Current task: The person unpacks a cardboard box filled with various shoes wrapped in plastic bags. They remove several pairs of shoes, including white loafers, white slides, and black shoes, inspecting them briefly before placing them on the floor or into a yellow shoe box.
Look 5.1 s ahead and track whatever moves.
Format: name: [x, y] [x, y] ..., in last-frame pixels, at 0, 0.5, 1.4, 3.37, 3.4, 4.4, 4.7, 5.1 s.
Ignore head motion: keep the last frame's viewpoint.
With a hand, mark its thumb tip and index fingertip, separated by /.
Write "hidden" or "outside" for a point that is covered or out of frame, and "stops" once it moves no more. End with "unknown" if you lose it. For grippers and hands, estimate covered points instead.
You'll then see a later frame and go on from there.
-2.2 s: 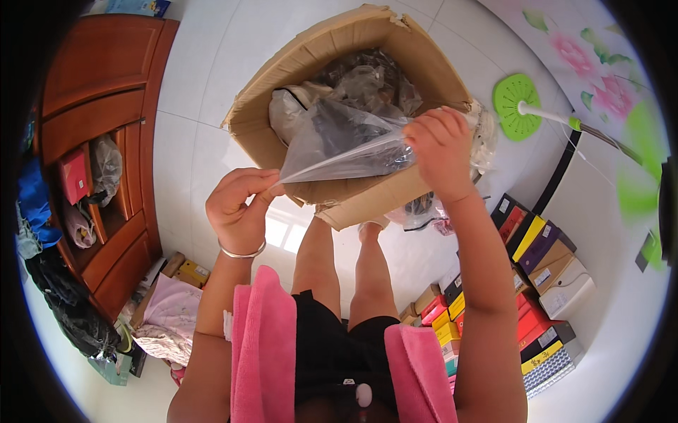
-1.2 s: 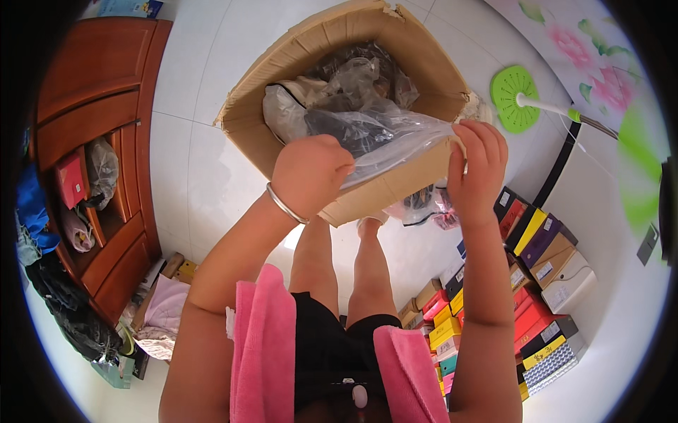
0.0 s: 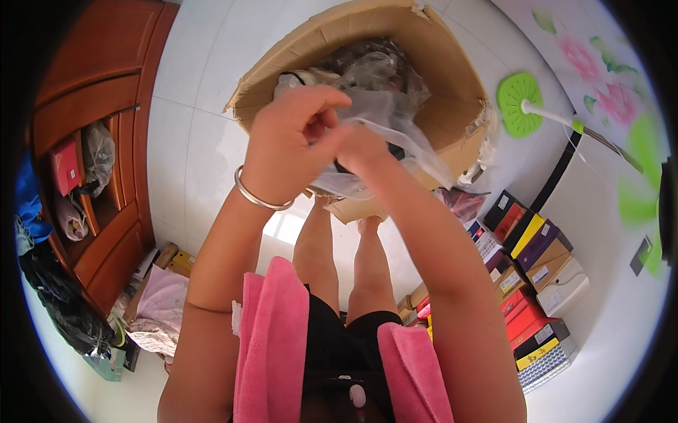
clear plastic bag: [381, 132] [381, 140] [332, 151] [332, 151] [332, 151] [332, 151] [332, 151] [342, 131]
black leather shoe: [358, 163] [355, 173] [383, 235] [402, 257] [403, 257] [359, 254] [340, 262] [318, 236]
black leather shoe: [378, 144] [378, 144] [378, 144] [378, 144] [378, 144] [378, 144] [378, 144] [356, 119]
left hand: [339, 129]/[344, 108] [311, 145]/[330, 129] [379, 277]/[358, 231] [378, 290]/[381, 253] [376, 290]/[380, 253] [341, 299]/[329, 255] [327, 299]/[314, 257] [310, 289]/[295, 250]
right hand: [336, 133]/[333, 126] [392, 177]/[389, 152] [374, 298]/[379, 282] [404, 283]/[420, 256] [406, 282]/[420, 256] [391, 249]/[388, 225] [325, 187]/[324, 163] [326, 147]/[330, 132]

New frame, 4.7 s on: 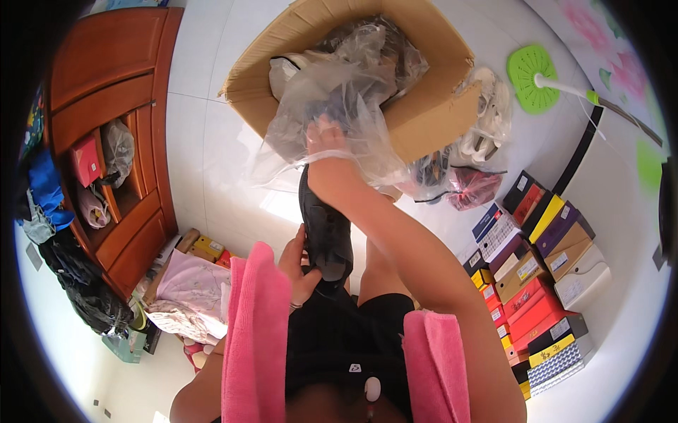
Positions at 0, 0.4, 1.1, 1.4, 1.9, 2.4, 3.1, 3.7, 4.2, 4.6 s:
clear plastic bag: [328, 125] [343, 109] [364, 103] [369, 112] [368, 115] [350, 178] [396, 157] [361, 102] [352, 94] [432, 135]
black leather shoe: [325, 231] [308, 205] [300, 201] [295, 200] [309, 177] [336, 275] [413, 295] [456, 278] [459, 275] [451, 292]
black leather shoe: [337, 109] [345, 92] [353, 92] [346, 108] [358, 151] [382, 181] [422, 210] [480, 212] [501, 231] [506, 270]
left hand: [315, 270]/[304, 227] [299, 258]/[287, 221] [271, 232]/[268, 205] [267, 230]/[264, 208] [320, 233]/[288, 185] [286, 117]/[314, 123] [296, 61]/[289, 56] [311, 64]/[303, 66] [331, 64]/[338, 43] [431, 233]/[439, 206]
right hand: [313, 158]/[310, 134] [318, 121]/[322, 107] [342, 129]/[356, 106] [346, 168]/[341, 137] [324, 250]/[357, 163] [399, 291]/[381, 271] [448, 321]/[441, 310] [482, 303]/[480, 289] [473, 301]/[480, 287] [448, 318]/[464, 313]

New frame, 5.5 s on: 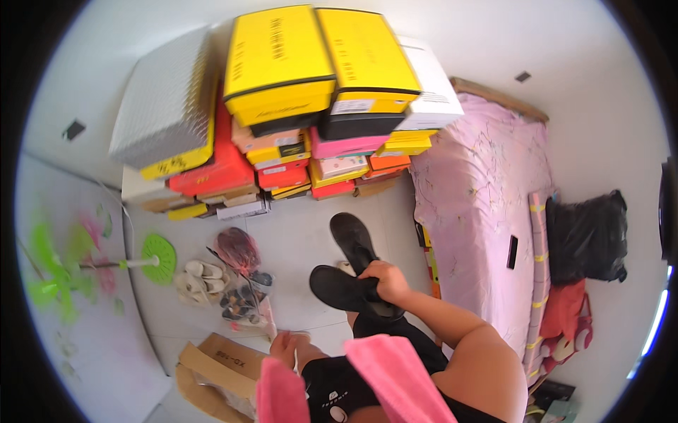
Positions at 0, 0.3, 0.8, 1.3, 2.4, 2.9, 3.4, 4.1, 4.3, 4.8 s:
black leather shoe: [344, 291] [413, 260] [421, 240] [359, 252] [416, 226] [523, 178] outside [310, 17] stops
black leather shoe: [355, 243] [432, 219] [457, 225] [412, 250] [437, 248] [532, 200] [385, 0] [352, 30] stops
white shoe box lid: [429, 85] [429, 85] [429, 85] [429, 85] [429, 85] [429, 85] [429, 85] [429, 85] [429, 85] [419, 67]
left hand: [296, 339]/[289, 333] [386, 300]/[358, 270] [422, 281]/[398, 245] [358, 260]/[347, 243] [354, 243]/[342, 233] [424, 187]/[418, 170] [401, 206]/[385, 191] [423, 164]/[408, 152] [431, 121]/[421, 131] [404, 106]/[406, 118]
right hand: [373, 278]/[363, 277] [438, 258]/[434, 252] [442, 257]/[445, 243] [408, 264]/[407, 237] [432, 259]/[441, 249] [531, 207]/[543, 206] [392, 25]/[402, 17] [438, 107]/[439, 111] [443, 98]/[441, 105] [437, 96]/[430, 106]

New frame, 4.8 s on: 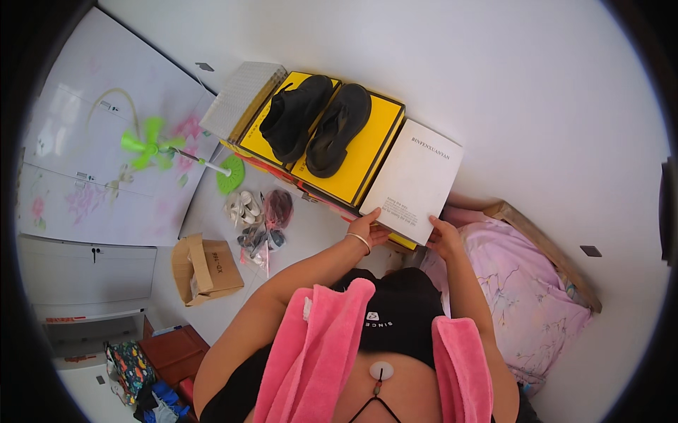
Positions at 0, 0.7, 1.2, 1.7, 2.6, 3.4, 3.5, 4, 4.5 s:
black leather shoe: [338, 129] [338, 129] [338, 129] [341, 128] [392, 203] [384, 205] [388, 205] [392, 200] [415, 203]
white shoe box lid: [413, 182] [415, 184] [410, 182] [422, 177] [497, 235] [503, 274] stops
white shoe insert: hidden hidden hidden hidden [430, 171] [430, 171] [423, 160] [456, 160] [472, 222]
left hand: [378, 208]/[383, 217] [383, 218]/[389, 232] [400, 244]/[401, 253] [325, 154]/[309, 136] [377, 216]/[380, 215] [364, 219]/[367, 216] [367, 219]/[369, 215] [374, 217]/[374, 213] [394, 224]/[390, 220]
right hand: [432, 217]/[427, 221] [438, 220]/[436, 226] [429, 209]/[428, 213] [460, 198]/[446, 188] [508, 274]/[500, 261] [457, 187]/[458, 175] [428, 166]/[431, 162] [448, 162]/[466, 151] [477, 220]/[473, 212]

